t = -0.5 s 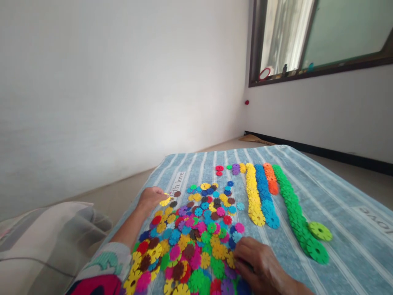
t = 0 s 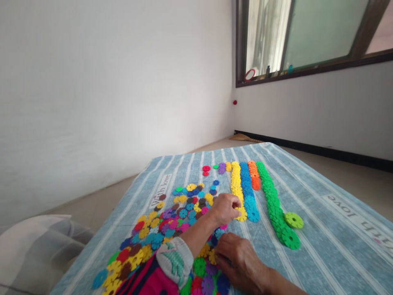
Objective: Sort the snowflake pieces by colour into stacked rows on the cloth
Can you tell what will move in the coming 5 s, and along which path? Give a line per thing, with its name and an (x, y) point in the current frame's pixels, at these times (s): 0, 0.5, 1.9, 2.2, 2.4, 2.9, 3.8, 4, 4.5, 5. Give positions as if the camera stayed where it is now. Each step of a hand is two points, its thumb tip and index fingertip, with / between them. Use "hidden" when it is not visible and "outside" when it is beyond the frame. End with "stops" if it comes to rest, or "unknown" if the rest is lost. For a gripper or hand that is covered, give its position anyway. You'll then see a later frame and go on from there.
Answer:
yellow snowflake piece: (240, 209) (239, 209) (241, 217) hidden hidden hidden hidden hidden hidden hidden
yellow snowflake piece: (160, 205) (160, 205) (182, 188) (209, 199) (240, 217) (245, 225) hidden hidden hidden hidden
left hand: (238, 214)/(240, 211) (238, 213)/(241, 208) (182, 190)/(180, 191) (207, 200)/(205, 200) (237, 219)/(237, 219) (226, 223)/(226, 225) (127, 248)/(134, 246) (120, 249)/(125, 248) (120, 248)/(128, 247) (125, 246)/(132, 247)
right hand: (218, 257)/(221, 266) (218, 258)/(220, 267) (218, 257)/(220, 266) (218, 255)/(220, 264) (220, 255)/(222, 265) (219, 259)/(223, 269) (221, 266)/(223, 272) (220, 265)/(221, 267) (156, 288)/(160, 289) (168, 246)/(167, 235)

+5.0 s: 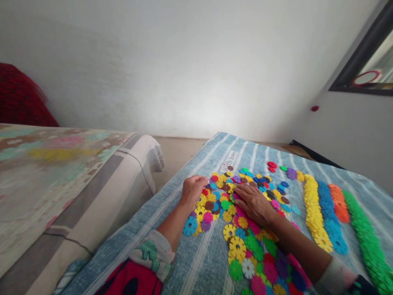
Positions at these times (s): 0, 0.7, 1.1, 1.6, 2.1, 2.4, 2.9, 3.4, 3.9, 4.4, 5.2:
small purple snowflake piece: hidden hidden (234, 186) (206, 186) (206, 186) (207, 186) hidden hidden hidden hidden hidden
bunch of yellow snowflake pieces: hidden hidden hidden hidden hidden hidden hidden hidden (199, 203) (202, 200) (311, 229)
left hand: (209, 179)/(209, 183) (210, 180)/(210, 183) (208, 178)/(210, 183) (204, 173)/(206, 180) (205, 173)/(208, 182) (205, 173)/(208, 181) (204, 172)/(206, 181) (202, 171)/(203, 180) (202, 173)/(204, 182) (204, 173)/(205, 183) (207, 172)/(206, 178)
right hand: (237, 200)/(233, 191) (230, 188)/(234, 187) (236, 182)/(240, 188) (205, 201)/(203, 199) (206, 203)/(204, 201) (208, 202)/(204, 201) (207, 201)/(202, 201) (201, 198)/(200, 196) (199, 198)/(198, 190) (198, 200)/(198, 198) (306, 225)/(311, 230)

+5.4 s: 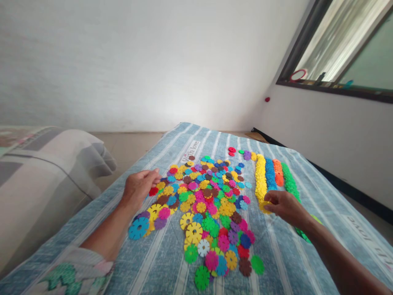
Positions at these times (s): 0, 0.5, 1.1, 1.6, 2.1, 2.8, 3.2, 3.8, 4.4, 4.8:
bunch of large yellow snowflake pieces: (194, 233) (194, 233) (194, 233) (194, 233) (194, 233) (194, 233) (190, 251) (185, 249) (260, 204) (266, 206)
right hand: (267, 206)/(267, 206) (269, 205)/(264, 201) (257, 203)/(256, 204) (191, 248)/(192, 238) (191, 253)/(194, 239) (194, 220)/(197, 222) (191, 254)/(192, 245) (190, 246)/(187, 244) (263, 204)/(256, 203) (273, 208)/(262, 204)

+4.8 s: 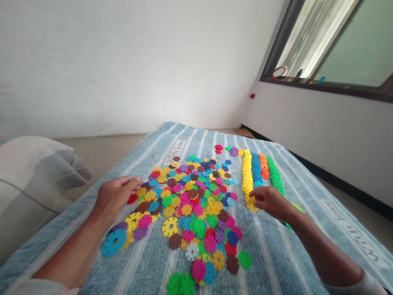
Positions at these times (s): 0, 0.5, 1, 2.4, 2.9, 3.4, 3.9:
bunch of large yellow snowflake pieces: (252, 202) (254, 211) (254, 211) (254, 211) (254, 211) (254, 211) hidden
bunch of yellow snowflake pieces: (170, 227) (170, 227) (173, 230) (168, 196) (157, 217) (152, 219) (228, 200)
left hand: (141, 179)/(141, 181) (142, 180)/(142, 183) (143, 181)/(144, 186) (143, 183)/(146, 189) stops
right hand: (259, 203)/(249, 200) (250, 199)/(245, 195) (178, 232)/(179, 235) (166, 196)/(165, 196) (157, 219)/(155, 215) (157, 218)/(153, 217) (230, 201)/(235, 202)

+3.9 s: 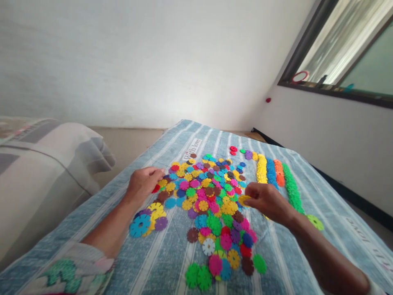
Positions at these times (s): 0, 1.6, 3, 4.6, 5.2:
bunch of yellow snowflake pieces: (245, 200) (267, 222) (267, 222) hidden hidden
bunch of yellow snowflake pieces: (156, 211) (156, 211) (153, 226) (238, 196) (273, 213)
right hand: (247, 201)/(252, 203) (182, 217)/(184, 218) (157, 226)/(157, 219) (239, 198)/(234, 198) (275, 217)/(267, 213)

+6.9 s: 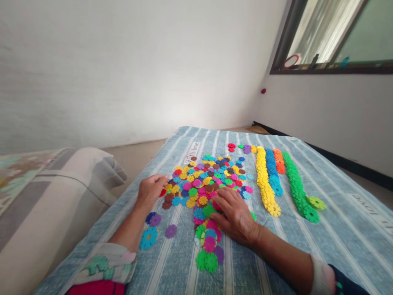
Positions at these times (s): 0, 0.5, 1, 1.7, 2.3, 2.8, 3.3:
large light blue snowflake piece: (148, 238) (148, 238) (148, 238) (148, 238) (148, 238) (182, 198) (182, 190)
pile of mixed-colour snowflake pieces: (209, 195) (212, 189) (214, 194) (211, 187) (220, 186) stops
left hand: (169, 176)/(169, 180) (168, 177)/(169, 182) (160, 175)/(162, 178) (170, 177)/(169, 180) (182, 184)/(180, 186) (187, 202)/(190, 195) (189, 192)/(187, 195)
right hand: (211, 217)/(210, 203) (198, 214)/(199, 208) (132, 265)/(139, 245) (202, 198)/(205, 187) (212, 253)/(216, 257) unknown

